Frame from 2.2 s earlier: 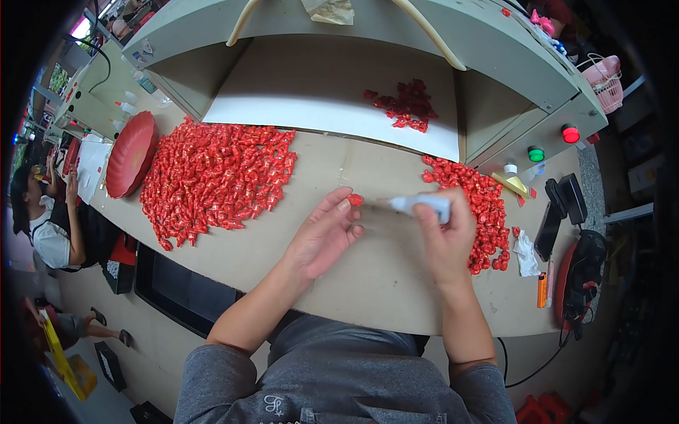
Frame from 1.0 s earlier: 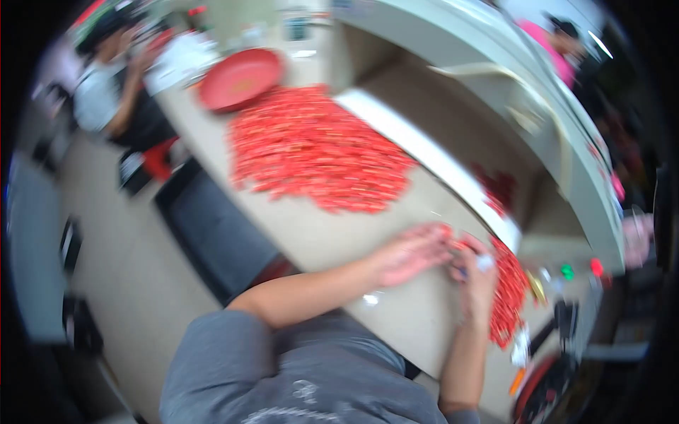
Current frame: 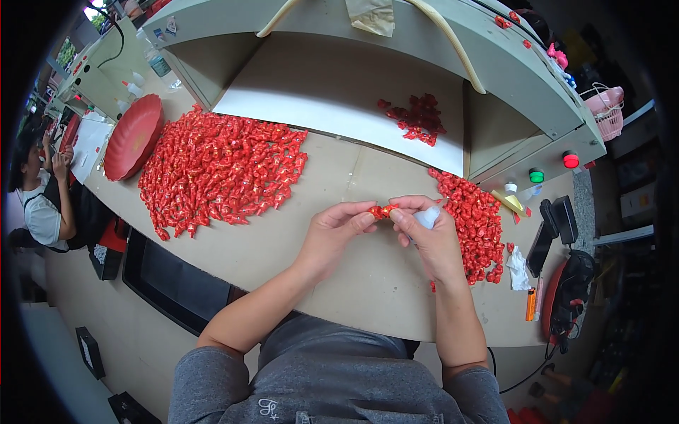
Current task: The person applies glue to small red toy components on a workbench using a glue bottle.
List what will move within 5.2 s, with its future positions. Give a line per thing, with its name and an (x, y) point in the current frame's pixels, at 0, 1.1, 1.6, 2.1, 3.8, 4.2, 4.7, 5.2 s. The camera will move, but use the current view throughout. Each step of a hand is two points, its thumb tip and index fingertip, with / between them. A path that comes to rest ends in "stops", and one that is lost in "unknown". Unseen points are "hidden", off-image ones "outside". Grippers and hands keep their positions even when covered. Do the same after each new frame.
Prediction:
small white glue bottle: (428, 217) (419, 219) (412, 219) (413, 219) (427, 213) (414, 218) stops
left hand: (366, 216)/(372, 204) (367, 219)/(371, 210) (363, 219)/(367, 211) (364, 218)/(367, 211) (354, 199)/(366, 199) unknown
right hand: (395, 211)/(393, 205) (387, 215)/(388, 214) (383, 215)/(383, 215) (381, 215)/(382, 214) (419, 212)/(429, 213) (400, 220)/(416, 215) stops

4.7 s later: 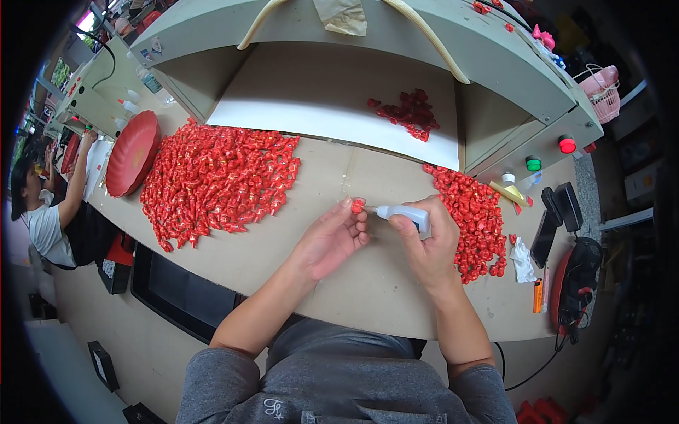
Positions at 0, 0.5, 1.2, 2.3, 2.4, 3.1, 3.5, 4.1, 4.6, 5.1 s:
small white glue bottle: (404, 216) (405, 215) (406, 214) (436, 226) (436, 225) (420, 214) (432, 211) (424, 217) (420, 218) (418, 218)
small red toy piece: (358, 206) (358, 206) (357, 200) (345, 190) (354, 192) (369, 202) (370, 205) (378, 215) (374, 215) (371, 216)
red and gold toy piece: hidden hidden hidden (428, 219) (426, 216) (390, 206) (391, 203) (386, 214) stops
left hand: (347, 200)/(361, 205) (347, 200)/(360, 206) (346, 201)/(350, 194) (318, 186)/(332, 183) (331, 193)/(344, 191) (353, 202)/(368, 199) (357, 206)/(370, 199) (369, 218)/(373, 209) (366, 220)/(370, 209) (365, 219)/(368, 210)
right hand: (390, 219)/(407, 212) (391, 219)/(407, 212) (392, 216)/(410, 213) (436, 219)/(432, 207) (431, 221)/(428, 208) (388, 210)/(390, 197) (399, 204)/(395, 195) (392, 212)/(391, 206) (386, 214)/(387, 210) unknown

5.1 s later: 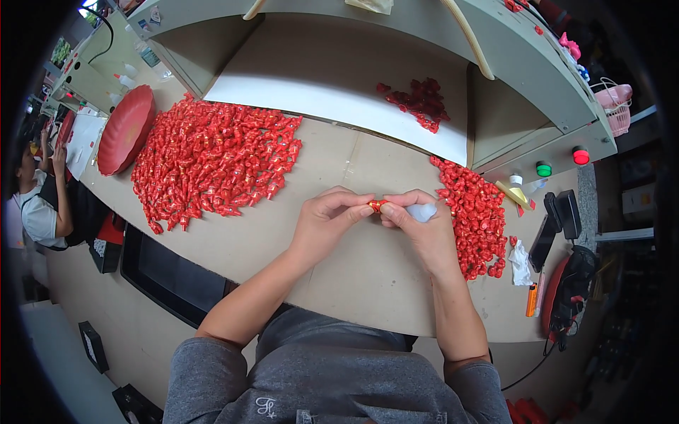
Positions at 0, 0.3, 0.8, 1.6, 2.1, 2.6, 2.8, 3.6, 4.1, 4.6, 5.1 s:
small white glue bottle: (425, 213) (424, 212) (422, 212) (419, 211) (478, 199) (469, 196) (449, 195) (429, 213) (419, 214) (422, 213) (424, 213)
small red toy piece: (373, 206) (374, 205) (374, 205) (375, 204) (335, 196) (294, 190) stops
red and gold toy piece: (385, 204) (384, 204) (382, 204) (384, 204) (344, 196) (304, 187) stops
small red toy piece: hidden hidden hidden hidden hidden (371, 88) (362, 152) (366, 199) (368, 199) stops
left hand: (368, 209)/(372, 199) (368, 209)/(373, 199) (367, 209)/(372, 199) (369, 208)/(372, 199) (345, 129)/(347, 118) (374, 99)/(374, 93) (356, 145)/(361, 140) (355, 190)/(364, 200) (356, 190)/(366, 201) (357, 192)/(367, 201) (359, 194)/(369, 194)

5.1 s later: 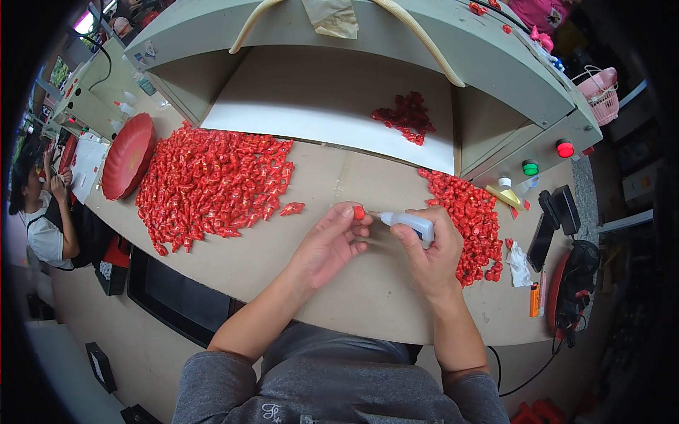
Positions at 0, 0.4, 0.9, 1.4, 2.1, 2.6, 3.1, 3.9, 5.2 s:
small white glue bottle: (410, 224) (409, 222) (421, 214) (436, 208) (414, 204) (435, 195) (446, 198) (439, 217) (421, 229)
small red toy piece: (359, 212) (356, 210) (351, 205) (338, 197) (388, 209) (402, 202) (375, 197) (389, 211) (376, 222)
red and gold toy piece: hidden hidden hidden hidden hidden hidden (446, 203) (402, 211) (409, 216)
left hand: (347, 210)/(357, 210) (346, 211)/(354, 206) (342, 207)/(352, 200) (322, 197)/(336, 195) (373, 215)/(387, 211) (387, 208)/(402, 203) (366, 198)/(379, 192) (379, 214)/(387, 204) (373, 228)/(376, 218)
right hand: (389, 230)/(408, 219) (390, 229)/(408, 218) (414, 217)/(427, 215) (440, 218)/(441, 207) (406, 208)/(412, 190) (426, 200)/(423, 190) (432, 200)/(418, 186) (412, 213)/(409, 204) (397, 226)/(392, 221)

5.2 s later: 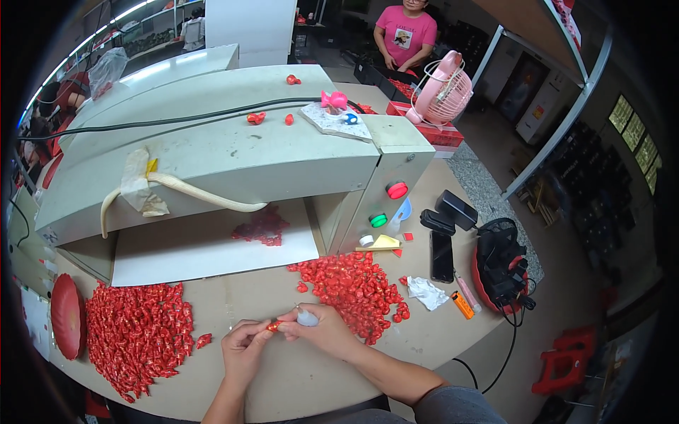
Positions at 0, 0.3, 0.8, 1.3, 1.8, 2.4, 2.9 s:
small white glue bottle: (307, 318) (308, 318) (307, 317) (300, 319) (315, 308) (304, 305) (292, 309)
small red toy piece: (271, 328) (273, 328) (272, 327) (263, 328) (230, 324) hidden hidden
red and gold toy piece: (277, 324) (276, 326) (277, 325) (279, 326) (238, 324) (224, 319) hidden
left hand: (269, 333)/(268, 324) (270, 334)/(268, 325) (270, 332)/(269, 324) (262, 333)/(261, 326) (241, 329)/(232, 318) (231, 238)/(229, 228) (233, 301)/(236, 292)
right hand: (284, 326)/(281, 322) (285, 326)/(281, 321) (285, 326)/(281, 321) (280, 327)/(277, 324) (291, 314)/(285, 306) (292, 309)/(303, 293) (286, 325)/(287, 308)

